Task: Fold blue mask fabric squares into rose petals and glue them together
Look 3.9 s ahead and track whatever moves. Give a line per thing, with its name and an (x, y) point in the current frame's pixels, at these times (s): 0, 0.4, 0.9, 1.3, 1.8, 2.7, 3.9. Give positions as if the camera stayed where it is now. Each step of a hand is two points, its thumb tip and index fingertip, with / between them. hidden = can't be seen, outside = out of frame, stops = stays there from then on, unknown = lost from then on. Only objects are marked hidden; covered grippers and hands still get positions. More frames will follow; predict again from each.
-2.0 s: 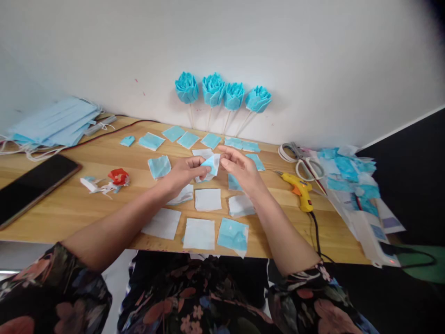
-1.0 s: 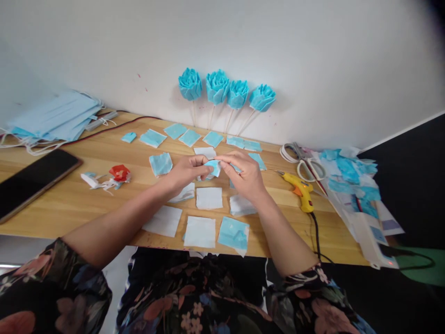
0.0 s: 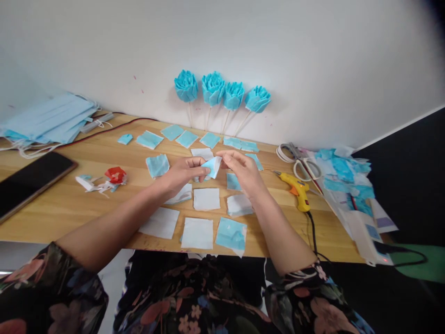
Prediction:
left hand: (211, 170)/(204, 176) (213, 174)/(204, 177) (214, 172)/(205, 177) (211, 167)/(205, 175) (211, 160)/(204, 174) (210, 163)/(204, 173) (204, 158)/(204, 170)
right hand: (223, 154)/(216, 155) (214, 167)/(213, 165) (219, 164)/(215, 166) (219, 167)/(208, 164) (221, 166)/(208, 163) (215, 161)/(210, 163) (215, 166)/(220, 173)

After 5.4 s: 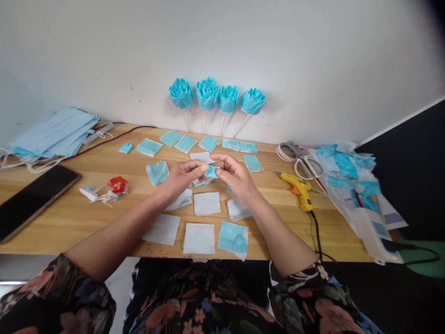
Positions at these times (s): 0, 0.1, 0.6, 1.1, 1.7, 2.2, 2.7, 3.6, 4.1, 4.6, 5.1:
folded blue fabric petal: (211, 172) (211, 167) (203, 163) (204, 164) (207, 168) (209, 165) (208, 167) (218, 167) (218, 167) (226, 162) (220, 166)
left hand: (208, 167)/(207, 174) (206, 162)/(207, 164) (203, 166)/(200, 170) (203, 167)/(200, 173) (210, 174)/(203, 175) (212, 174)/(208, 176) (210, 174)/(202, 179) (213, 173)/(211, 170) (212, 176)/(207, 179) (189, 151)/(185, 170) (111, 133)/(108, 139)
right hand: (215, 170)/(209, 159) (217, 166)/(213, 154) (214, 166)/(212, 151) (227, 157)/(219, 148) (216, 169)/(213, 152) (213, 170)/(211, 151) (215, 166)/(211, 154) (217, 163)/(215, 146) (217, 164)/(215, 146) (226, 157)/(222, 145) (220, 161)/(216, 151)

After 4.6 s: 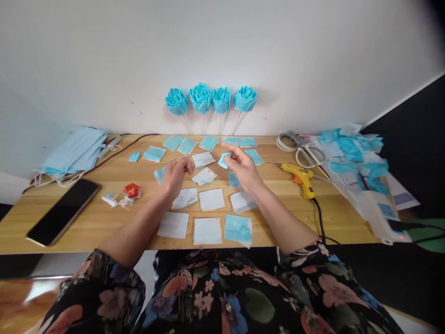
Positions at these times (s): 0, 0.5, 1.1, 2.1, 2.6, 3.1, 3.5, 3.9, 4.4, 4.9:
folded blue fabric petal: (225, 161) (219, 165) (219, 166) (219, 164) (220, 163) (219, 170) (218, 165) (216, 159) (216, 160) (210, 161)
left hand: (190, 155)/(188, 173) (122, 150)/(120, 155) (105, 179)/(114, 182) (125, 184)/(127, 185) (221, 167)/(217, 173) (219, 173)/(213, 178) (215, 171)/(209, 177) (217, 165)/(213, 171) (213, 165)/(211, 165) (211, 167)/(205, 175)
right hand: (224, 157)/(220, 145) (219, 161)/(215, 152) (218, 162)/(214, 153) (218, 161)/(215, 151) (219, 163)/(214, 148) (217, 165)/(213, 150) (229, 151)/(227, 136) (218, 163)/(216, 143) (218, 164)/(217, 143) (232, 151)/(226, 139)

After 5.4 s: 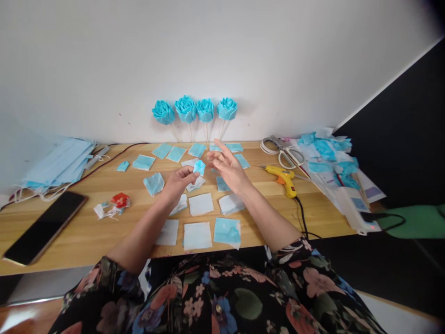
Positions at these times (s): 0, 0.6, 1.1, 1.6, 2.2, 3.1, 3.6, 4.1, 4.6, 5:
folded blue fabric petal: (199, 168) (203, 172) (206, 169) (204, 176) (205, 175) (207, 178) (205, 172) (199, 166) stops
left hand: (200, 174)/(194, 181) (208, 179)/(199, 182) (205, 176)/(200, 175) (204, 178)/(198, 180) (203, 178)/(199, 180) (205, 181)/(199, 185) (203, 177)/(198, 179) (200, 171)/(195, 174) (199, 169)/(199, 164) (203, 173)/(199, 172)
right hand: (213, 160)/(212, 142) (203, 175)/(197, 158) (205, 173)/(200, 154) (205, 171)/(199, 159) (208, 166)/(202, 157) (201, 174)/(199, 163) (217, 155)/(215, 144) (202, 170)/(203, 172) (207, 168)/(211, 173) (206, 169)/(209, 173)

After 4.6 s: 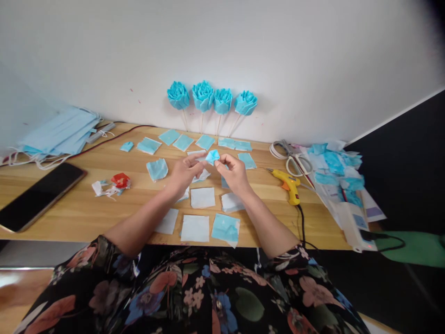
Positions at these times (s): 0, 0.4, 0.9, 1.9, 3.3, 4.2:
folded blue fabric petal: (213, 157) (212, 156) (210, 161) (209, 166) (203, 156) (107, 140)
left hand: (208, 161)/(208, 156) (212, 165)/(207, 164) (210, 166)/(205, 169) (206, 161)/(204, 154) (199, 156)/(196, 159) (100, 138)/(99, 143)
right hand: (216, 161)/(219, 167) (215, 162)/(217, 167) (218, 158)/(214, 144) (220, 170)/(210, 176) (224, 154)/(224, 144) (219, 158)/(215, 152)

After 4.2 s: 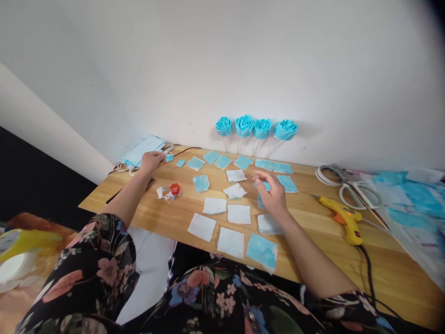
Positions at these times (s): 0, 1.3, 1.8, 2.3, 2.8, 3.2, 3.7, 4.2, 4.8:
blue mask fabric square: (195, 163) (195, 163) (195, 162) (205, 165) (214, 168) stops
yellow hot glue gun: (344, 218) (344, 218) (344, 218) (344, 218) (344, 218) (345, 219) (337, 212) (338, 212) (349, 218)
white mask fabric square: (202, 226) (202, 226) (202, 226) (202, 226) (202, 226) (202, 226) (202, 226) (211, 231) (216, 227)
white mask fabric square: (231, 242) (231, 242) (231, 242) (231, 242) (231, 242) (231, 242) (231, 242) (234, 239) (235, 232)
left hand: (166, 157)/(165, 160) (172, 159)/(171, 166) (202, 173)/(205, 164) (221, 172)/(227, 164) (240, 191)/(246, 186) (205, 203)/(210, 192) (200, 228)/(207, 214) (217, 236)/(227, 220) (223, 230)/(230, 215)
right hand: (257, 179)/(253, 173) (262, 177)/(256, 170) (272, 173)/(268, 164) (289, 184)/(284, 174) (293, 201)/(276, 194) (361, 234)/(364, 223) (336, 228)/(342, 217) (328, 233)/(324, 213) (355, 242)/(355, 230)

